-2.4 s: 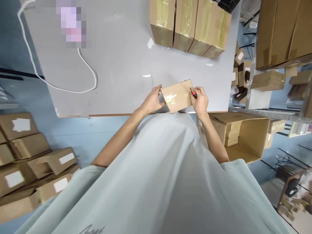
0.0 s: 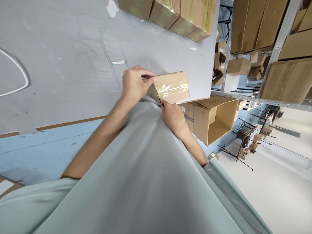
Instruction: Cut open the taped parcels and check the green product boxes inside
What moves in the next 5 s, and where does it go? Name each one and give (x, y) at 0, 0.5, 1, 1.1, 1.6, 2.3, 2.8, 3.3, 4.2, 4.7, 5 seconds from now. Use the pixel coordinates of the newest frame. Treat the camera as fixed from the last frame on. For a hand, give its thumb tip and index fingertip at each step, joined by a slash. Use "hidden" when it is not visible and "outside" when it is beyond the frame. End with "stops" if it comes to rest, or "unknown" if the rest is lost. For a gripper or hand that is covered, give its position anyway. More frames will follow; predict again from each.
small taped cardboard parcel: (170, 88) (174, 87) (171, 86) (171, 85) (169, 87) (172, 87) (170, 86) (169, 86) (149, 87) (158, 84) (159, 85)
red and black utility knife: (162, 104) (194, 96) (189, 90) (189, 90) (186, 91) (187, 97) (188, 91) (186, 89) (176, 88) (178, 83) (154, 90)
left hand: (155, 78)/(156, 76) (183, 91)/(184, 85) (184, 91)/(184, 85) (184, 90)/(182, 86) (182, 90)/(180, 85) (184, 91)/(183, 88) (183, 91)/(182, 87) (184, 90)/(181, 87) (130, 96)/(123, 81) (144, 93)/(139, 79) (147, 94)/(142, 81)
right hand: (164, 109)/(162, 108) (193, 96)/(189, 95) (189, 90)/(184, 89) (188, 90)/(184, 89) (187, 93)/(184, 92) (189, 99)/(186, 99) (189, 91)/(186, 90) (188, 91)/(184, 92) (174, 85)/(172, 91) (175, 84)/(172, 82) (150, 91)/(153, 91)

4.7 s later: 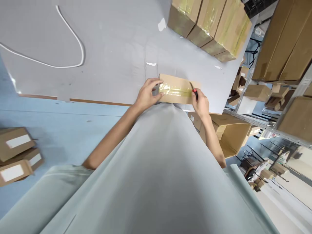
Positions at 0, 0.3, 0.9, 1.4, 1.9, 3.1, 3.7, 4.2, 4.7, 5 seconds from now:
small taped cardboard parcel: (177, 90) (178, 90) (178, 90) (178, 90) (175, 90) (182, 92) (184, 93) stops
red and black utility knife: (195, 93) (173, 93) (176, 93) (202, 96) (207, 96) (201, 97) (184, 102) (174, 98) (180, 108) (184, 113)
right hand: (193, 93)/(190, 91) (169, 93)/(172, 95) (168, 92)/(169, 91) (194, 95)/(191, 95) (201, 95)/(199, 96) (199, 95)/(199, 88) (182, 100)/(181, 99) (173, 101)/(175, 99) unknown

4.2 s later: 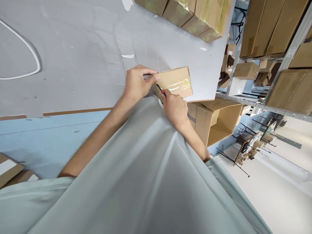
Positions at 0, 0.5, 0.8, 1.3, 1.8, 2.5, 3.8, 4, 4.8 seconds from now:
small taped cardboard parcel: (174, 84) (173, 85) (174, 85) (172, 81) (170, 81) (174, 83) (174, 83) (171, 84) (162, 81)
red and black utility knife: (163, 92) (172, 101) (176, 106) (193, 90) (189, 83) (194, 94) (194, 101) (198, 90) (188, 87)
left hand: (159, 75)/(158, 74) (156, 76)/(159, 73) (158, 75)/(158, 68) (186, 89)/(185, 81) (186, 94)/(185, 80) (189, 95)/(189, 81) (188, 99)/(184, 85) (185, 99)/(177, 84) (150, 90)/(138, 80)

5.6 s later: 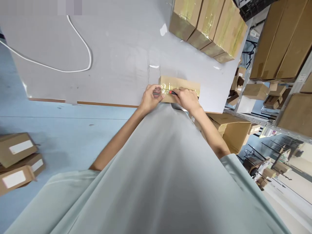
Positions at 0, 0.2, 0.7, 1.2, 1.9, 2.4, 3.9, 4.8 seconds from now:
red and black utility knife: (174, 93) (173, 91) (177, 95) (182, 96) (210, 100) (203, 101) stops
strip of yellowish tape: hidden hidden hidden hidden hidden hidden (173, 94) (225, 98)
left hand: (163, 97)/(161, 89) (164, 97)/(162, 89) (164, 99)/(161, 90) (165, 98)/(163, 89) (167, 95)/(162, 87) (167, 95)/(162, 89) (172, 92)/(163, 87) (161, 88)/(157, 83)
right hand: (173, 94)/(173, 93) (174, 93)/(174, 92) (172, 93)/(170, 96) (180, 93)/(177, 96) (205, 99)/(203, 99) (202, 101)/(199, 99) (172, 95)/(172, 96) (220, 97)/(218, 95)

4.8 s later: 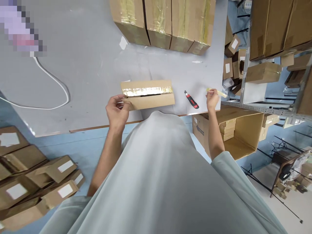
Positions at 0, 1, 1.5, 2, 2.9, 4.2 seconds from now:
strip of yellowish tape: (217, 92) (190, 86) stops
green product box: hidden hidden (150, 92) (150, 92) (160, 94) (111, 86)
left hand: (129, 102)/(124, 98) (127, 98)/(124, 91) (135, 115)/(138, 112) (150, 118)/(150, 113) (155, 100)/(156, 91) (71, 92)/(85, 73)
right hand: (209, 92)/(207, 91) (176, 90)/(173, 89) (156, 85)/(159, 72) (161, 92)/(161, 75) (175, 99)/(177, 89) (137, 70)/(146, 65)

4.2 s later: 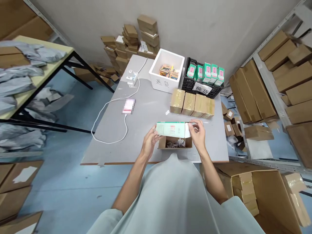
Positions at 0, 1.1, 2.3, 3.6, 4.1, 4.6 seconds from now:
green product box: (173, 129) (164, 126) (187, 133) (193, 130) (192, 130) (188, 129)
left hand: (159, 131)/(160, 125) (156, 139)/(162, 143) (181, 147)/(176, 136) (180, 141)/(179, 131) (187, 145)/(178, 134) (177, 142)/(175, 133)
right hand: (188, 123)/(189, 122) (173, 105)/(174, 106) (197, 117)/(194, 114) (210, 117)/(204, 109) (201, 118)/(199, 112) (207, 118)/(199, 106)

